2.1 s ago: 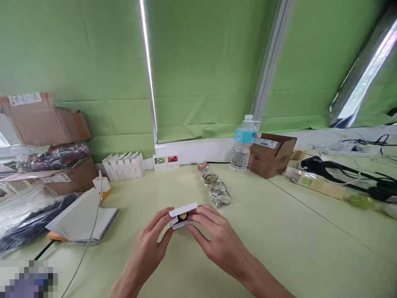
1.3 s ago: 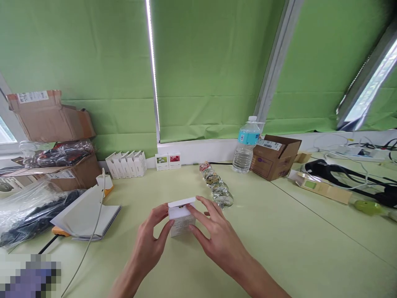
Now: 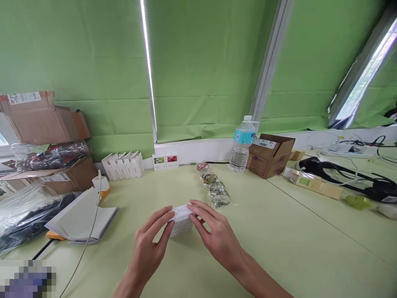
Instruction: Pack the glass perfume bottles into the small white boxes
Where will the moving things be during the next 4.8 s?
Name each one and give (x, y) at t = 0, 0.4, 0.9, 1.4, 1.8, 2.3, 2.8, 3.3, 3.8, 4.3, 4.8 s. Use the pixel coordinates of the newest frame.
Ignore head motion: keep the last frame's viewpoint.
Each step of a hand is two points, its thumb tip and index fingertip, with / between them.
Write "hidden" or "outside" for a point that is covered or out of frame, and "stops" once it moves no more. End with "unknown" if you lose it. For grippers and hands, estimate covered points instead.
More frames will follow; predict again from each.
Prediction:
small white box with yellow flower picture: (181, 221) (181, 221) (180, 221) (179, 220) (177, 218) (172, 221) (174, 221) (164, 217) (163, 216) (156, 204) (157, 192)
left hand: (171, 225)/(177, 216) (171, 225)/(178, 217) (170, 226)/(178, 218) (170, 227)/(176, 217) (169, 221)/(172, 214) (170, 231)/(159, 201) (167, 227)/(166, 214) (160, 222)/(158, 214) (159, 220)/(161, 214) (157, 217)/(149, 199) (154, 214)/(148, 204)
right hand: (195, 217)/(186, 206) (196, 216)/(186, 207) (196, 217)/(187, 208) (195, 218)/(185, 211) (191, 226)/(190, 197) (178, 252)/(171, 223) (188, 226)/(182, 216) (183, 233)/(183, 215) (168, 251)/(162, 231) (157, 227)/(153, 222) (161, 212)/(158, 204)

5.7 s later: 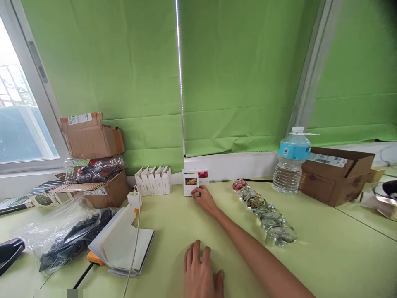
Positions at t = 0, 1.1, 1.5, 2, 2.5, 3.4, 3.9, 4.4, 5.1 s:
small white box with green picture: (167, 180) (167, 180) (167, 180) (167, 180) (166, 180) (176, 195) (227, 235) (219, 238) (229, 240)
left hand: (218, 280)/(211, 252) (204, 261)/(207, 249) (201, 256)/(205, 247) (202, 257)/(206, 257) (194, 256)/(197, 257) (195, 254)/(198, 255) (209, 268)/(204, 233) (215, 260)/(214, 246) (218, 255)/(213, 239)
right hand: (196, 197)/(192, 194) (195, 195)/(196, 193) (197, 197)/(197, 201) (185, 202)/(187, 201) (166, 192)/(164, 183) (180, 216)/(176, 212) (240, 269)/(227, 249) (248, 268)/(232, 244) (238, 254)/(230, 239)

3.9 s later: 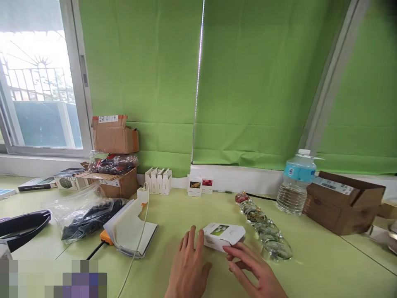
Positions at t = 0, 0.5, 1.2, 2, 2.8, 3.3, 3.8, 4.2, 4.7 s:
folded white cardboard insert: (128, 223) (128, 223) (128, 223) (131, 223) (123, 215) (111, 210) (111, 218) (149, 222) (186, 238)
left hand: (204, 264)/(202, 233) (210, 256)/(210, 245) (213, 251)/(210, 239) (141, 216)/(138, 210) (124, 226)/(123, 230) (110, 222)/(111, 209) (109, 228)/(98, 215) (149, 225)/(141, 216) (186, 244)/(179, 238)
right hand: (232, 266)/(222, 249) (239, 264)/(227, 242) (232, 256)/(226, 243) unknown

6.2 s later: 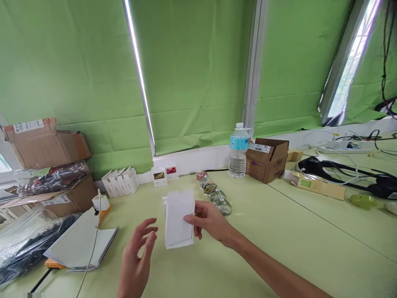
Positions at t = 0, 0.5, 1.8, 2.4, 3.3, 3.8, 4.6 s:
small white box with green picture: (165, 204) (176, 222) (186, 227) (184, 226) (184, 224) (183, 222) (181, 222)
folded white cardboard insert: (179, 219) (190, 199) (189, 198) (189, 205) (188, 206) (195, 201) (200, 195)
left hand: (154, 232)/(155, 221) (172, 210)/(172, 198) (178, 227)/(186, 224) (174, 223)/(176, 216) (174, 225)/(174, 217) (173, 226)/(172, 215) (171, 225)/(171, 215)
right hand: (186, 218)/(184, 216) (199, 198)/(194, 198) (196, 202)/(193, 195) (194, 205)/(195, 202) (195, 207)/(195, 203) (202, 202)/(203, 198) (206, 196)/(210, 196)

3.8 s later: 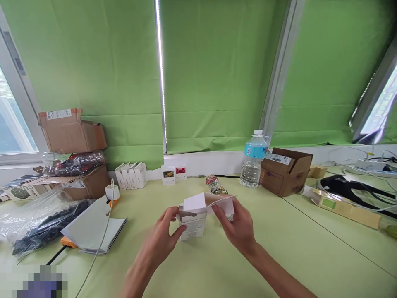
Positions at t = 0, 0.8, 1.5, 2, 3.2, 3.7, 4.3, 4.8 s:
small white box with green picture: (193, 223) (190, 223) (188, 220) (183, 218) (183, 215) stops
folded white cardboard insert: (208, 204) (214, 198) (215, 197) (210, 202) (91, 193) (86, 211) (101, 216) (114, 223)
left hand: (182, 226)/(182, 215) (181, 224)/(181, 215) (178, 222)/(179, 211) (174, 218)/(174, 206) (91, 195)/(69, 199) (77, 213)/(69, 207) (95, 213)/(92, 208) (125, 212)/(123, 207)
right hand: (215, 206)/(217, 201) (221, 200)/(224, 201) (220, 201)/(224, 200) (217, 204)/(219, 202) (200, 220)/(194, 211) (220, 199)/(214, 197) (233, 188)/(226, 188) (239, 197)/(237, 203)

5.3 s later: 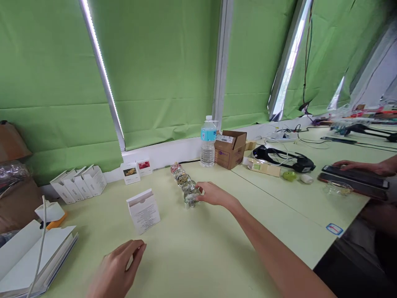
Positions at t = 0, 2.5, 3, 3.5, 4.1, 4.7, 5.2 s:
round clear glass perfume bottle: (192, 197) hidden hidden hidden (152, 237) (148, 240) (149, 242)
left hand: (145, 249)/(146, 252) (145, 251)/(147, 250) (145, 251)/(146, 250) (145, 246)/(147, 244) (147, 246)/(151, 232) (145, 243)/(148, 235) (147, 245)/(149, 239)

